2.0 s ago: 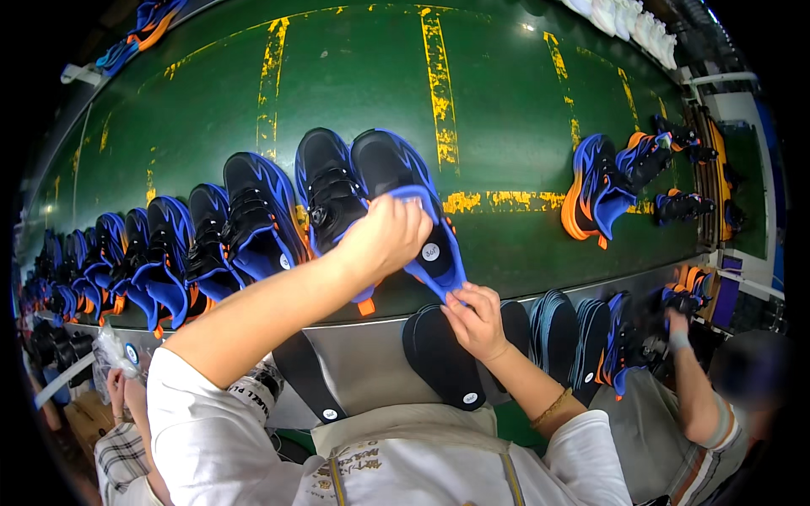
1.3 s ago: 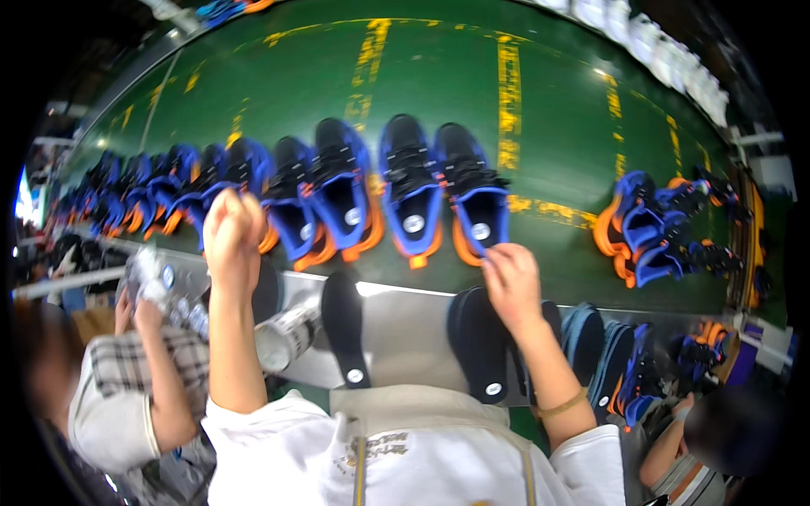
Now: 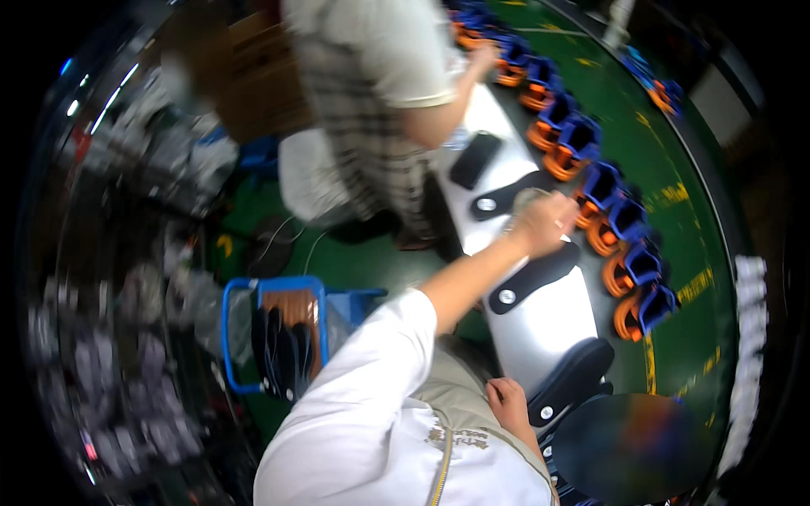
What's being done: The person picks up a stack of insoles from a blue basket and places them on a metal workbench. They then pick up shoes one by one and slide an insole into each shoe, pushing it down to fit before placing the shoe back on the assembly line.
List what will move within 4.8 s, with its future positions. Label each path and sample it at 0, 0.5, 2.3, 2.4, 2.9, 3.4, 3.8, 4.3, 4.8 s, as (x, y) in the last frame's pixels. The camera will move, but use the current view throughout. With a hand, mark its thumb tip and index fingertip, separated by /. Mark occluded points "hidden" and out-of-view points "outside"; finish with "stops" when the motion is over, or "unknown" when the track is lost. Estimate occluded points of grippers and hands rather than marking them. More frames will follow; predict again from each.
stack of black and blue insoles: (283, 352) (256, 359) (474, 426) (553, 439) (648, 394) (629, 355) (618, 351) (668, 401) (665, 400)
black insole with blue underside: hidden hidden hidden hidden hidden (584, 492) (578, 499) (599, 505) (599, 505)
left hand: (568, 217)/(572, 210) (286, 386)/(286, 385) (459, 437)/(487, 401) (491, 442)/(520, 400) (554, 413)/(576, 387) (586, 312)/(581, 358) (576, 309)/(577, 356) (587, 350)/(590, 402) (581, 352)/(587, 403)
right hand: (489, 387)/(490, 385) (409, 370)/(404, 364) (471, 417)/(538, 391) (495, 425)/(560, 407) (572, 417)/(603, 413) (581, 502)/(586, 500) (570, 489)/(577, 490) (601, 411)/(627, 418) (593, 419)/(619, 415)

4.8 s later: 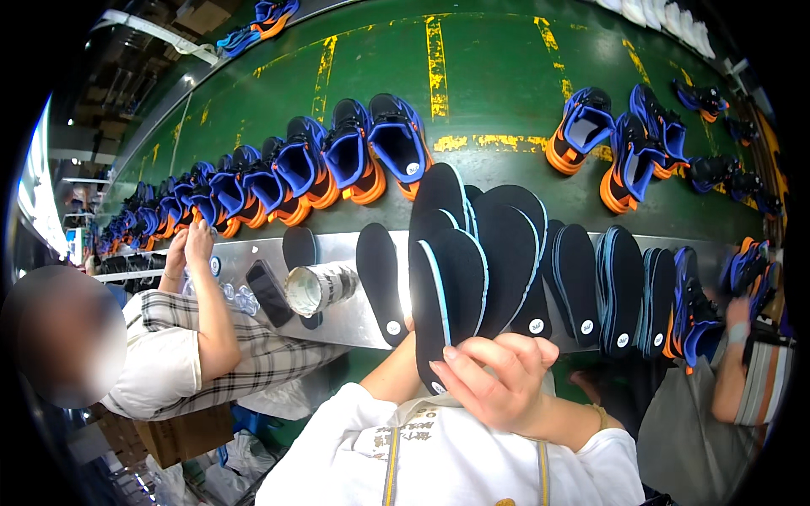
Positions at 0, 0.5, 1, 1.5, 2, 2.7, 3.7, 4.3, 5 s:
stack of black and blue insoles: (468, 268) (410, 256) (456, 248) (481, 260) (464, 252) (473, 255) (492, 269) (511, 253) (533, 252)
black insole with blue underside: hidden (543, 278) (662, 293) (679, 310) (679, 310) (679, 310) hidden hidden hidden
pair of black and blue insoles: hidden hidden hidden hidden (406, 362) (398, 386) (664, 304) (643, 292) hidden
left hand: (396, 321)/(479, 315) (359, 312)/(430, 301) (399, 300)/(478, 313) (441, 309)/(506, 312) (421, 322)/(472, 314) (423, 314)/(486, 311) (435, 293)/(518, 302) (437, 269)/(529, 271) (518, 345)/(539, 280)
right hand: (458, 366)/(450, 355) (567, 323)/(590, 285) (674, 291)/(685, 281) (482, 357)/(520, 322) (462, 385)/(442, 381) (455, 398)/(436, 392) (674, 312)/(687, 288) (619, 289)/(637, 262) (547, 324)/(593, 288)

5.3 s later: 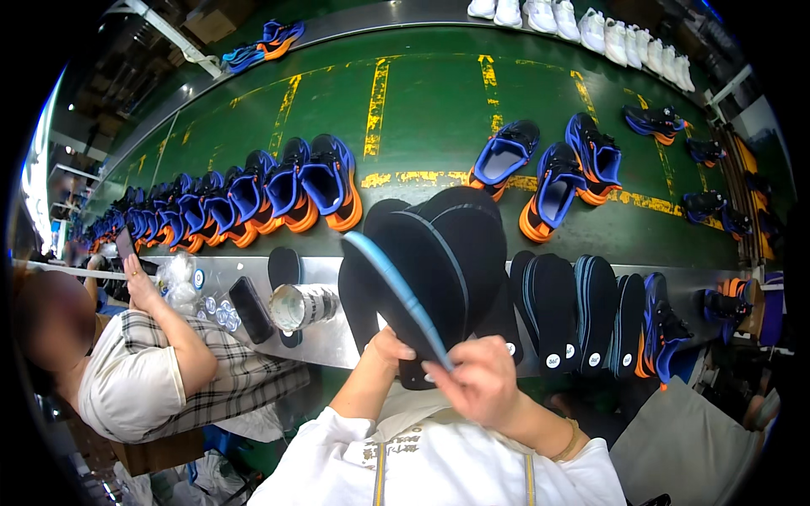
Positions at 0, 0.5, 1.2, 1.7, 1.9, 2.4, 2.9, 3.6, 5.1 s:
stack of black and blue insoles: (437, 278) (406, 293) (442, 296) (459, 294) (475, 288) (440, 300) (335, 324) (355, 323) (483, 323)
black insole with blue underside: (395, 301) (533, 296) hidden hidden hidden hidden hidden hidden hidden
left hand: (409, 349)/(439, 297) (374, 343)/(438, 303) (419, 336)/(467, 308) (440, 351)/(475, 311) (442, 313)/(485, 293) (433, 326)/(448, 298) (333, 330)/(340, 317) (342, 325)/(361, 314) (413, 352)/(462, 327)
right hand: (432, 368)/(457, 370) (537, 332)/(544, 309) (477, 359)/(501, 311) (490, 330)/(502, 298) (507, 323)/(524, 289) (547, 277)/(557, 246) (475, 332)/(485, 318) (476, 355)/(484, 337) (534, 351)/(505, 355)

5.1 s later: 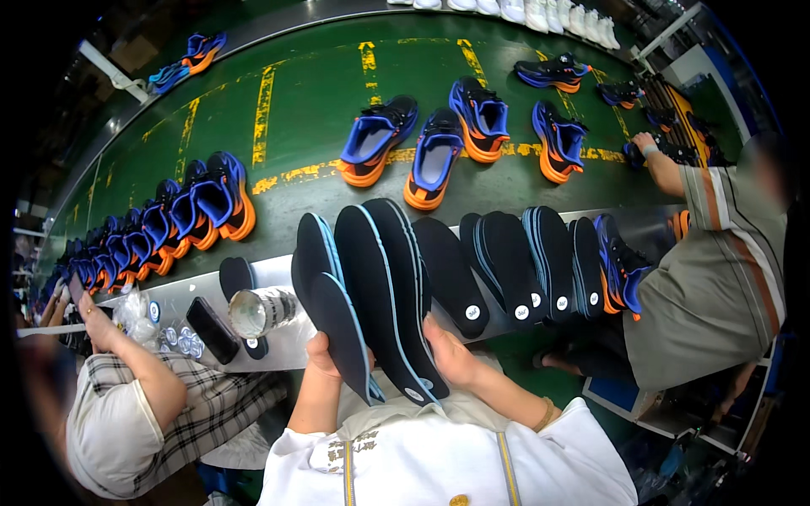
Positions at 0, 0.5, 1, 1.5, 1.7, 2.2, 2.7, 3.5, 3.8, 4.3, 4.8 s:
stack of black and blue insoles: (367, 297) (409, 290) (411, 250) (414, 243) (422, 242) (411, 263) (387, 271) (302, 302) (257, 337) (374, 289) (447, 264)
black insole with blue underside: hidden hidden hidden (462, 271) (462, 271) (459, 284) (448, 294) (525, 266) (407, 288) hidden hidden
left hand: (307, 337)/(350, 305) (367, 312)/(403, 289) (367, 272)/(413, 256) (462, 309)/(457, 275) (453, 302)/(446, 272) (446, 323)/(435, 291) unknown
right hand: (425, 316)/(399, 325) (494, 292)/(499, 283) (522, 268)/(531, 249) (458, 344)/(466, 254) (460, 343)/(465, 255) (456, 349)/(465, 267) (447, 352)/(458, 275) (508, 276)/(525, 253) (399, 298)/(425, 270) (422, 309)/(425, 269) (455, 322)/(483, 315)

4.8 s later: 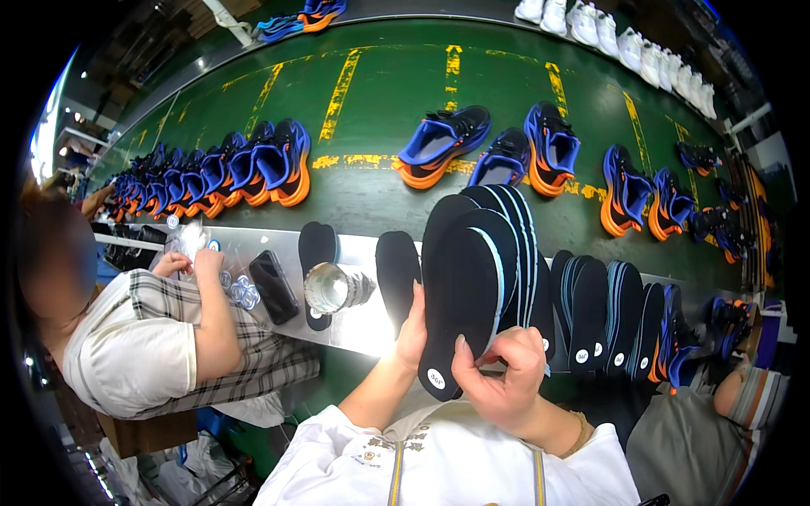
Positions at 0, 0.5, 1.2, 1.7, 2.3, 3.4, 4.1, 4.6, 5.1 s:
stack of black and blue insoles: (472, 281) (455, 269) (523, 278) (528, 283) (547, 279) (557, 287) (505, 285) (541, 285) (514, 281)
left hand: (402, 283)/(465, 272) (416, 274)/(477, 287) (473, 304)/(507, 297) (467, 298)/(503, 280) (517, 323)/(527, 308) (526, 278)/(541, 275) (490, 284)/(498, 275) (527, 301)/(532, 290) (509, 295)/(519, 285)
right hand: (460, 344)/(488, 345) (543, 335)/(563, 307) (559, 335)/(575, 306) (521, 378)/(548, 361) (556, 347)/(572, 321) (601, 297)/(594, 285) (626, 305)/(626, 300) (607, 326)/(612, 310) (604, 313)/(604, 304)

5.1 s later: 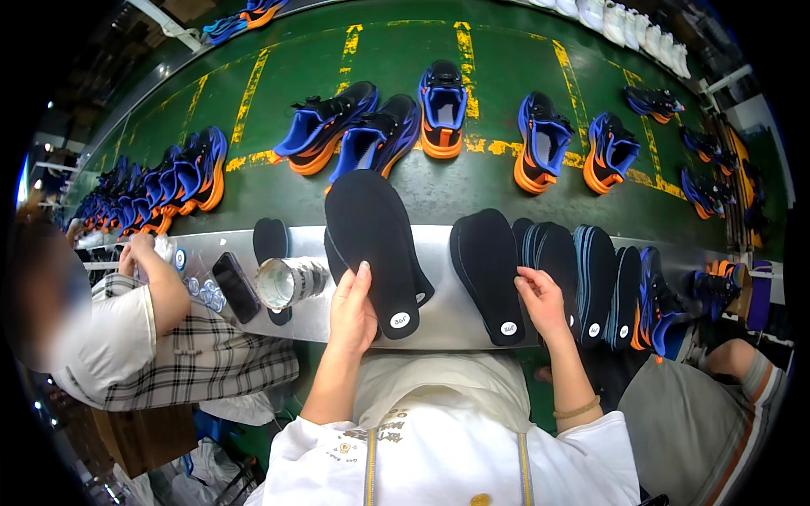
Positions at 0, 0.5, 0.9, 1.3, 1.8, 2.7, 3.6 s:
stack of black and blue insoles: (373, 253) (457, 261) (423, 266) (492, 285) (517, 279) (660, 472) outside
black, blue and orange sneaker: (327, 126) (327, 126) (327, 126) (327, 126) (340, 130) (672, 237) hidden
black, blue and orange sneaker: (376, 139) (376, 139) (376, 139) (376, 139) (380, 149) (675, 248) hidden
left hand: (366, 268)/(383, 257) (449, 303)/(456, 306) (422, 291)/(377, 259) (397, 231)/(367, 205) (350, 155)/(337, 142) (690, 307)/(700, 282) outside
right hand: (519, 281)/(520, 270) (465, 330)/(495, 295) (584, 296)/(608, 284) (498, 316)/(496, 293) (510, 318)/(515, 306) (628, 488)/(646, 493) outside

